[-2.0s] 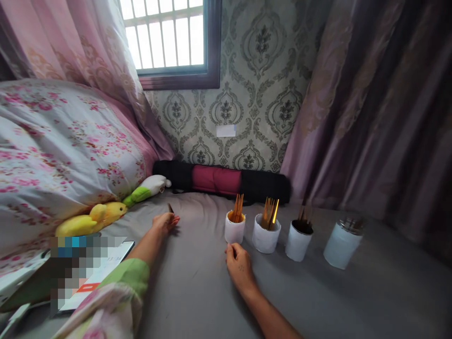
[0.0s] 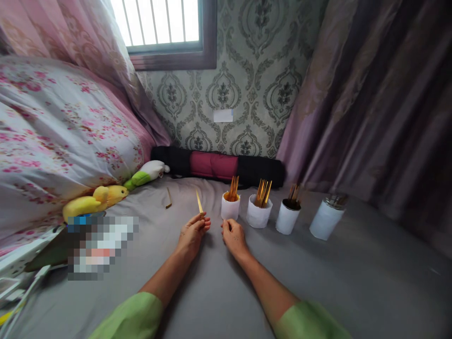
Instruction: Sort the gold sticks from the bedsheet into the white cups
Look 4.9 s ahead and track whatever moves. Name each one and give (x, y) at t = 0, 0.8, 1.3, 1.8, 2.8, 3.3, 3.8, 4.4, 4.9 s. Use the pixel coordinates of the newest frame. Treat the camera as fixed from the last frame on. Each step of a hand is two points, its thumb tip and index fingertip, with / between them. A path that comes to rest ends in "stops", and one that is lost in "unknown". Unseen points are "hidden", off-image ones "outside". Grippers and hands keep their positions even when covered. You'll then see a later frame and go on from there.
gold stick: (199, 202) (204, 208) (212, 204) (222, 209) (227, 218) (226, 219) (226, 219) (227, 222) (229, 222)
left hand: (206, 222)/(206, 214) (211, 228)/(210, 221) (217, 232)/(218, 224) (222, 238)/(225, 230) (227, 242)/(232, 238) (227, 242)/(230, 239) (225, 243)/(227, 237) (223, 245)/(226, 235) (225, 247)/(227, 237)
right hand: (225, 221)/(221, 227) (222, 221)/(218, 226) (223, 212)/(219, 215) (226, 207)/(223, 211) (223, 211)/(224, 212) (223, 212)/(222, 212) (224, 213)/(222, 212) (226, 215)/(224, 213) (230, 211)/(229, 206)

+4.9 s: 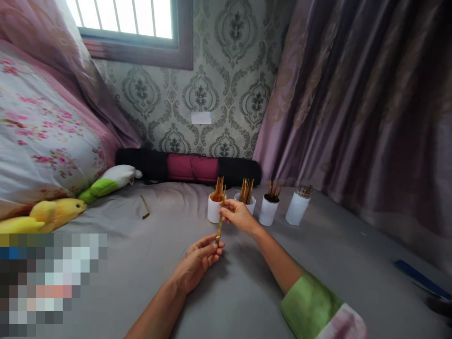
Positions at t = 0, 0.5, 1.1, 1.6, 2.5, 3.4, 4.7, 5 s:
gold stick: (220, 221) (223, 218) (225, 218) (225, 215) (228, 197) (227, 183) (223, 189) (223, 190)
left hand: (219, 246)/(219, 236) (221, 246)/(220, 237) (221, 247)/(219, 238) (220, 245)/(219, 238) (215, 239)/(216, 236) stops
right hand: (220, 210)/(219, 206) (227, 199)/(228, 195) (232, 192)/(234, 185) (232, 191)/(232, 187) (241, 171)/(242, 169) (231, 164)/(231, 163) (226, 178)/(224, 177) (226, 177)/(225, 177)

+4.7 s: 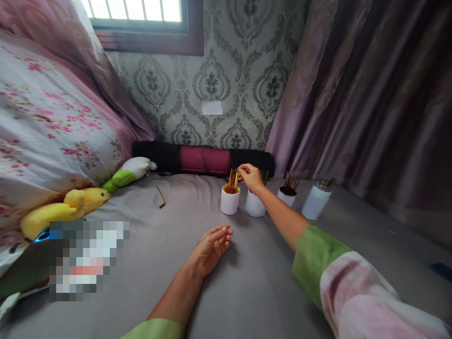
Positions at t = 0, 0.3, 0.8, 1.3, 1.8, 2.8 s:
right hand: (239, 170)/(238, 169) (240, 169)/(238, 169) (241, 169)/(238, 168) (245, 168)/(242, 168) (247, 168)/(243, 170) (235, 206)/(232, 212)

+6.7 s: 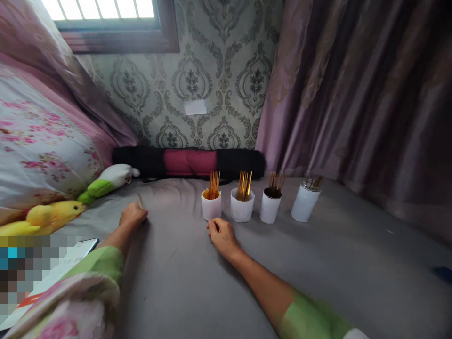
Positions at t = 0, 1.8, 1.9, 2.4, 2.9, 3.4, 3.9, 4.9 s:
gold stick: (141, 202) (140, 202) (140, 202) (142, 202) (150, 202) (154, 204) (159, 206) (177, 212)
left hand: (143, 214)/(143, 213) (142, 214)/(141, 213) (142, 214)/(142, 213) (146, 209)/(143, 208) (156, 207)/(154, 203) (163, 210)/(162, 206) (169, 214)/(169, 210) (189, 229)/(190, 224)

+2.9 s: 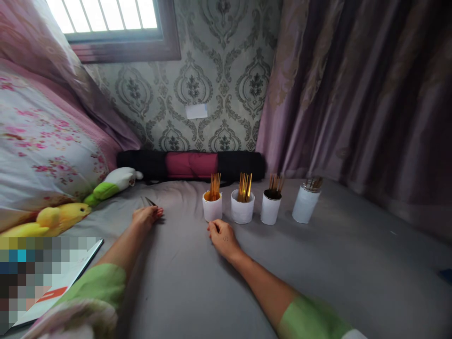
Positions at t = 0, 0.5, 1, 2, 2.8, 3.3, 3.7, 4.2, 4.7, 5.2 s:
gold stick: (153, 204) (156, 206) (161, 208) (178, 214) (186, 212) (196, 209) (202, 217) (204, 222) (204, 228) (206, 230)
left hand: (159, 209)/(157, 205) (165, 212)/(164, 207) (171, 216)/(171, 211) (191, 230)/(191, 225) (196, 238)/(199, 230) (197, 242)/(204, 233) (200, 245)/(208, 236) (201, 246)/(211, 238) (203, 246)/(212, 241) (208, 248)/(212, 243)
right hand: (211, 224)/(207, 230) (211, 223)/(207, 230) (211, 223)/(207, 231) (210, 222)/(207, 229) (208, 221)/(206, 226) (207, 214)/(204, 217) (206, 213)/(204, 216) (207, 212)/(204, 216) (202, 218)/(203, 218) (202, 219)/(203, 220)

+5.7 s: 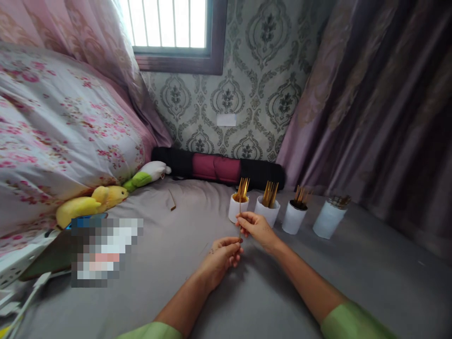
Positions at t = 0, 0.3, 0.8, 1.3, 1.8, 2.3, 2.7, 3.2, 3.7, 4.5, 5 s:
gold stick: (240, 220) (240, 224) (241, 224) (244, 220) (247, 219) (247, 221) (248, 220) (249, 222) (250, 220) (252, 211) (265, 188)
left hand: (243, 245)/(243, 241) (241, 246)/(242, 240) (240, 248)/(241, 240) (240, 249)/(241, 240) (239, 250)/(241, 239) (240, 251)/(240, 240) (240, 250)/(240, 241) (241, 251)/(241, 241) (241, 250)/(240, 240) (239, 243)/(240, 240) (234, 240)/(237, 239)
right hand: (238, 218)/(236, 218) (239, 219)/(236, 218) (240, 220)/(238, 219) (242, 220)/(240, 220) (244, 220)/(241, 221) (249, 212)/(245, 213) (255, 203)/(252, 205) (259, 195)/(258, 196) (260, 196)/(261, 194) (264, 183)/(266, 183) (281, 166)/(283, 165)

